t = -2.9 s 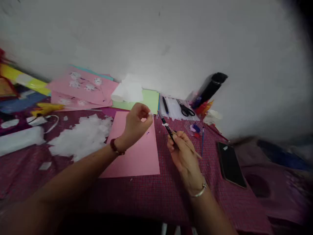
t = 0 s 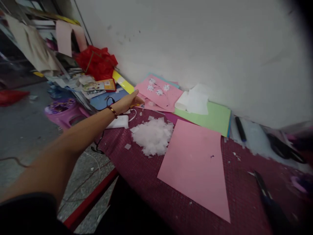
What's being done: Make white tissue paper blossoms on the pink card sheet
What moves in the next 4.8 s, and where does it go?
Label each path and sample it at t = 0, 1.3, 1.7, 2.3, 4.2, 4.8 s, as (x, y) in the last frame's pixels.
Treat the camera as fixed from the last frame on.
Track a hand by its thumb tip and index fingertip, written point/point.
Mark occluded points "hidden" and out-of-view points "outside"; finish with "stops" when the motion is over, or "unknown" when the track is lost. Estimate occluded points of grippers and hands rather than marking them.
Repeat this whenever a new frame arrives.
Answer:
wooden stick: hidden outside (298, 204) (291, 202) (271, 204) (183, 135)
crumpled white scrap with purple marks: (141, 106) hidden hidden hidden hidden (159, 121)

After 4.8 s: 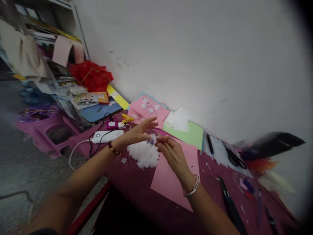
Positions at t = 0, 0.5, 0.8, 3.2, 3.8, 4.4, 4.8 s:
wooden stick: (170, 151) (146, 133) hidden hidden hidden (231, 170) (225, 170)
crumpled white scrap with purple marks: (153, 139) (144, 136) (145, 129) (137, 127) stops
left hand: (152, 138)/(157, 118) (139, 129)/(138, 114) (112, 114)/(125, 111) (155, 170)/(159, 171) (152, 150)/(152, 151) (192, 152)/(192, 152) (189, 156)/(190, 157)
right hand: (158, 143)/(157, 141) (138, 134)/(139, 134) (141, 127)/(143, 127) unknown

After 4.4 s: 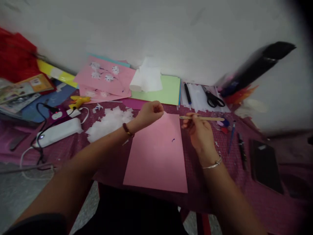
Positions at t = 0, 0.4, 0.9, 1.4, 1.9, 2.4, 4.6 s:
wooden stick: (202, 118) (198, 119) (189, 113) (186, 112) (184, 113) (183, 112) (189, 115)
small white tissue square: (164, 116) (166, 119) (168, 121) stops
left hand: (160, 113)/(160, 114) (164, 118)/(165, 119) (163, 121)/(164, 122) (165, 121)/(165, 123) (165, 121)/(165, 123) (164, 121)/(165, 123) (87, 140)/(87, 130)
right hand: (194, 116)/(188, 117) (188, 117)/(185, 118) (180, 115)/(177, 117) (178, 113)/(175, 117) (177, 114)/(174, 117) (176, 115)/(173, 118) (182, 115)/(179, 118)

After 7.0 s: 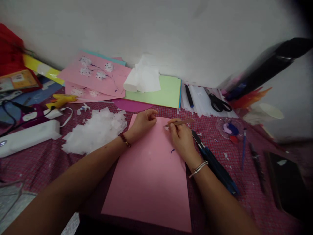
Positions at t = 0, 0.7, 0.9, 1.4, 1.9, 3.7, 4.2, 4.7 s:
small white tissue square: hidden hidden hidden hidden hidden hidden (91, 158) (117, 138)
left hand: (154, 121)/(157, 115) (156, 123)/(163, 116) (157, 126)/(165, 119) (159, 127)/(167, 120) (161, 128)/(169, 121) (69, 152)/(66, 158) (87, 165)/(93, 158) (116, 137)/(119, 132)

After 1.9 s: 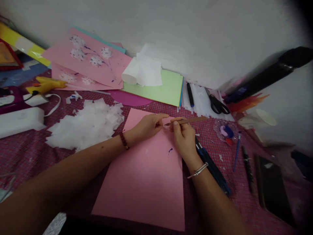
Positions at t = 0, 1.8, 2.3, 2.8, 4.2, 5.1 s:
wooden stick: (186, 121) hidden hidden hidden (190, 127) (207, 133)
small white tissue square: hidden hidden (84, 153) (114, 133) (160, 117) (175, 129)
left hand: (159, 126)/(169, 119) (54, 147)/(50, 154) (76, 161)/(84, 154) (112, 133)/(115, 127) (157, 117)/(158, 118) (172, 127)/(172, 131)

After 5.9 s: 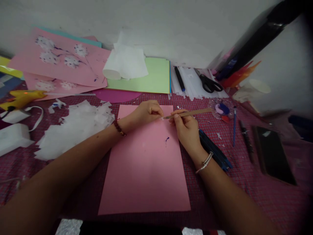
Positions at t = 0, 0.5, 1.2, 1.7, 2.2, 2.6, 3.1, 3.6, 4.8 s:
small white tissue square: hidden hidden hidden hidden hidden (106, 105) (102, 96) (157, 107) (154, 111)
left hand: (160, 116)/(162, 120) (156, 106)/(161, 102) (124, 82)/(126, 81) (95, 103)/(99, 104) (100, 103)/(107, 98) (102, 105)/(101, 104) (103, 100)/(97, 101) (153, 110)/(154, 110) (150, 113)/(149, 112)
right hand: (175, 115)/(171, 117) (173, 115)/(169, 116) (180, 114)/(178, 115) (177, 115)/(175, 116) (177, 115)/(174, 117) (176, 115)/(174, 116) (179, 115)/(177, 116) (173, 116)/(171, 118) (173, 116)/(170, 116)

